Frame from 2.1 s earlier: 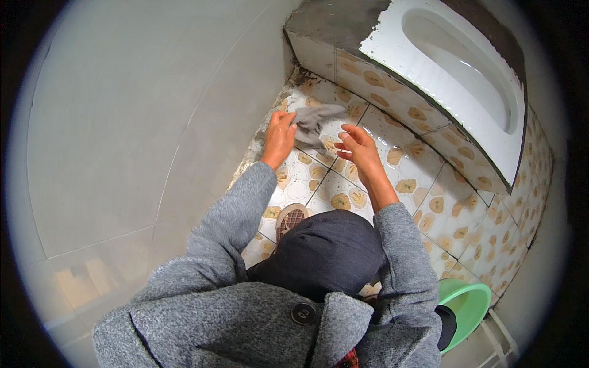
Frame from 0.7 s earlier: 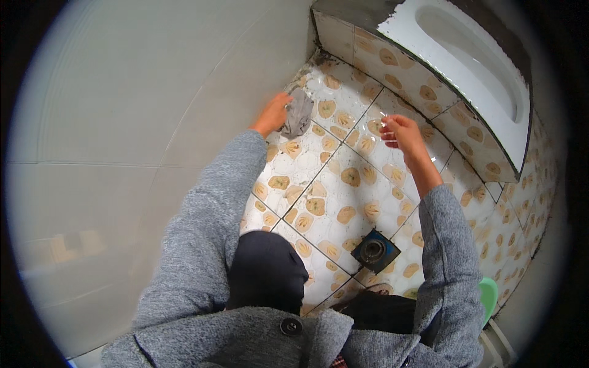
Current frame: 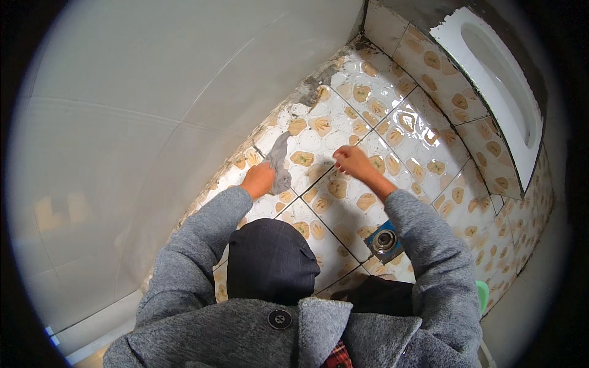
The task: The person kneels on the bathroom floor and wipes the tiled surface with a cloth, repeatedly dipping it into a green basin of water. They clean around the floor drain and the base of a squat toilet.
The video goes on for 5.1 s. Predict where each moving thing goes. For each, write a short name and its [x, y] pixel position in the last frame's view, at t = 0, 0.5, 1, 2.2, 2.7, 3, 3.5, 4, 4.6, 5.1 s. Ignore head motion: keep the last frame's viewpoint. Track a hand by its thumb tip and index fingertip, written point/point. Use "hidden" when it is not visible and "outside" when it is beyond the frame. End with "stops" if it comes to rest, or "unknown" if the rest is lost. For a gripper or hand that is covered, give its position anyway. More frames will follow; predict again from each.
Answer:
gray cleaning cloth: [280, 167] [327, 134] [324, 133] [314, 146] [284, 190] [283, 173] [285, 154] [259, 194] [304, 180] [314, 161]
left hand: [271, 176]/[269, 176] [295, 129]/[296, 124] [284, 125]/[284, 130] [292, 154]/[295, 148] [277, 198]/[279, 196] [270, 179]/[271, 177] [272, 168]/[273, 167] [248, 193]/[247, 194] [293, 192]/[296, 185] [302, 167]/[298, 165]
right hand: [335, 155]/[334, 158] [356, 135]/[356, 130] [386, 118]/[386, 116] [336, 142]/[332, 135] [293, 202]/[289, 191] [303, 169]/[301, 158] [300, 168]/[294, 151] [275, 188]/[272, 185] [317, 186]/[316, 182] [332, 163]/[335, 157]

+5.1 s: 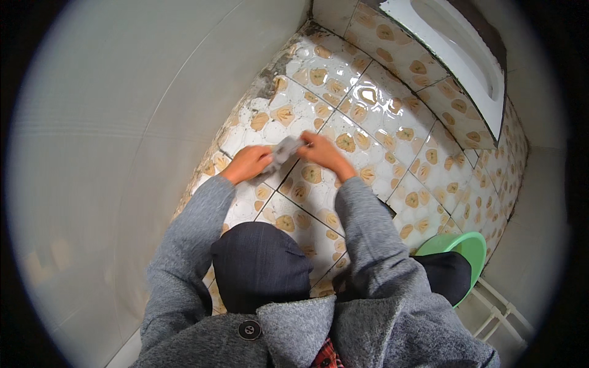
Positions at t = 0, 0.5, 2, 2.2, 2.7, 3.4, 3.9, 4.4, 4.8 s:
gray cleaning cloth: [284, 151] [339, 143] [295, 207] [295, 206] [261, 227] [239, 228] [239, 204] [212, 274] [248, 208]
left hand: [274, 159]/[269, 159] [324, 150]/[324, 145] [275, 231]/[279, 224] [274, 235]/[277, 227] [248, 248]/[251, 243] [221, 247]/[223, 241] [231, 238]/[231, 235] [203, 286]/[203, 286] [238, 229]/[225, 216]
right hand: [303, 150]/[304, 143] [351, 155]/[352, 141] [317, 218]/[317, 200] [320, 215]/[319, 199] [273, 240]/[270, 229] [262, 216]/[264, 212] [250, 215]/[242, 203] [217, 264]/[214, 257] [260, 210]/[260, 194]

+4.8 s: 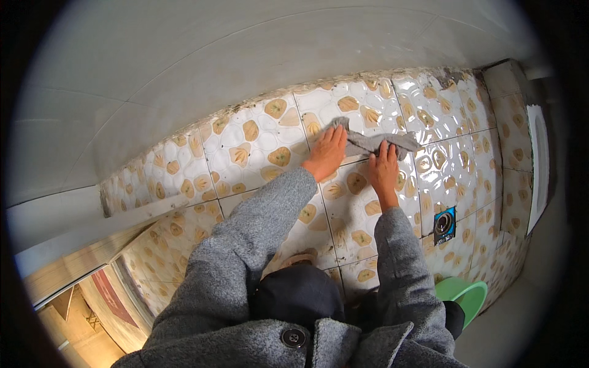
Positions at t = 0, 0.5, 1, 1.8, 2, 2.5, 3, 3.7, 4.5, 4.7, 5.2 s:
gray cleaning cloth: [370, 142] [249, 157] [346, 158] [226, 169] [242, 210] [283, 193] [274, 174] [334, 138] [383, 164] [380, 163] [367, 295]
left hand: [342, 154]/[343, 131] [255, 192]/[244, 176] [324, 193]/[325, 170] [230, 194]/[218, 182] [247, 235]/[242, 221] [276, 172]/[277, 148] [230, 161]/[235, 146] [315, 146]/[324, 130] [362, 165]/[374, 159] [360, 171]/[375, 159] [362, 291]/[366, 291]
right hand: [374, 153]/[385, 140] [261, 185]/[258, 167] [374, 166]/[370, 157] [244, 197]/[239, 187] [263, 220]/[259, 217] [320, 186]/[318, 178] [320, 168]/[321, 169] [354, 149]/[359, 132] [380, 181]/[380, 175] [371, 182]/[377, 170] [367, 306]/[368, 299]

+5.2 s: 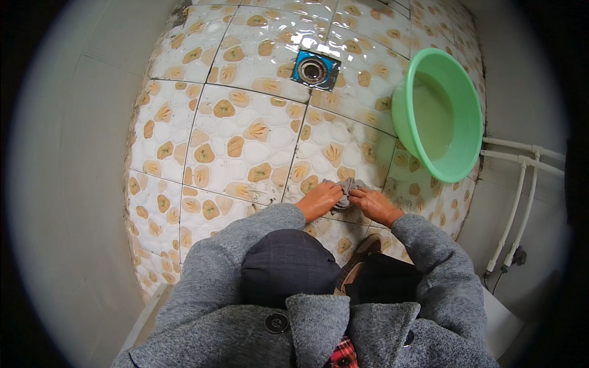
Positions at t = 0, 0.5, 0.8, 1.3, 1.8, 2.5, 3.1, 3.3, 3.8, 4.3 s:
gray cleaning cloth: [345, 193] [356, 108] [327, 109] [332, 191] [351, 140] [478, 88] [414, 112] [408, 103] [456, 106] [430, 125]
left hand: [335, 197]/[339, 193] [337, 119]/[340, 114] [321, 133]/[328, 114] [319, 205]/[325, 201] [331, 152]/[330, 143] [452, 39]/[445, 28] [406, 114]/[411, 106] [406, 118]/[406, 109] [405, 108]/[403, 101] [415, 112]/[410, 104]
right hand: [359, 200]/[352, 194] [370, 123]/[368, 115] [350, 130]/[341, 108] [352, 203]/[343, 196] [367, 155]/[369, 138] [532, 98]/[530, 92] [432, 141]/[432, 127] [416, 140]/[416, 128] [484, 96]/[481, 97] [445, 107]/[443, 110]

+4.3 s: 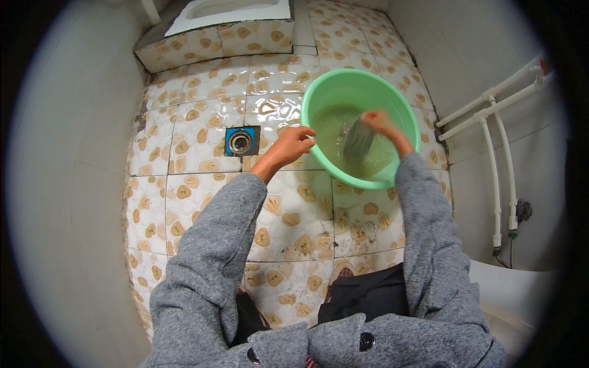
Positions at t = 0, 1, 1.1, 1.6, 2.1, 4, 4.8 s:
gray cleaning cloth: [357, 143] [346, 126] [334, 117] [344, 146] [351, 140] [219, 128] [360, 184]
left hand: [315, 141]/[314, 136] [330, 109]/[341, 119] [320, 100]/[339, 112] [342, 112]/[340, 123] [327, 119]/[317, 117] [204, 94]/[219, 110] [314, 163]/[325, 168]
right hand: [362, 119]/[364, 122] [348, 114]/[347, 114] [337, 111]/[342, 111] [349, 119]/[336, 122] [375, 122]/[377, 121] [256, 121]/[256, 120] [410, 185]/[403, 175]

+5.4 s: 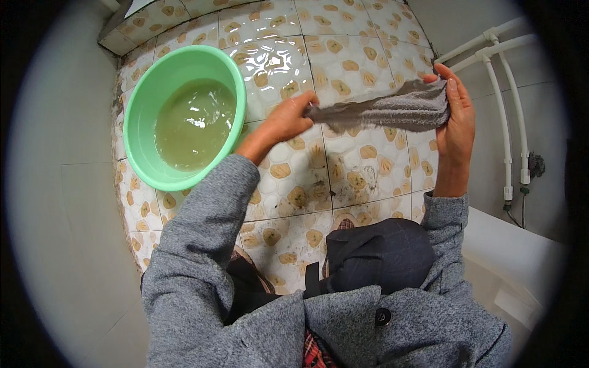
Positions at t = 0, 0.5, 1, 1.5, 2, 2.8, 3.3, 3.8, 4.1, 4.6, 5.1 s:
gray cleaning cloth: [387, 110] [329, 112] [328, 58] [320, 64] [315, 102] [305, 111] [313, 49] [386, 120] [311, 138] [388, 117] [341, 109]
left hand: [310, 122]/[312, 110] [291, 84]/[300, 77] [306, 92]/[310, 73] [302, 82]/[301, 66] [310, 141]/[313, 121] [290, 142]/[294, 129] [299, 133]/[281, 107] [296, 130]/[279, 106] [304, 132]/[300, 119] [369, 128]/[374, 121] [329, 129]/[333, 110]
right hand: [444, 82]/[431, 67] [378, 104]/[380, 102] [363, 74]/[364, 56] [317, 66]/[329, 49] [323, 123]/[316, 109] [309, 132]/[304, 118] [306, 61]/[305, 47] [384, 127]/[383, 129] [323, 137]/[318, 132] [407, 124]/[409, 115] [341, 124]/[343, 105]

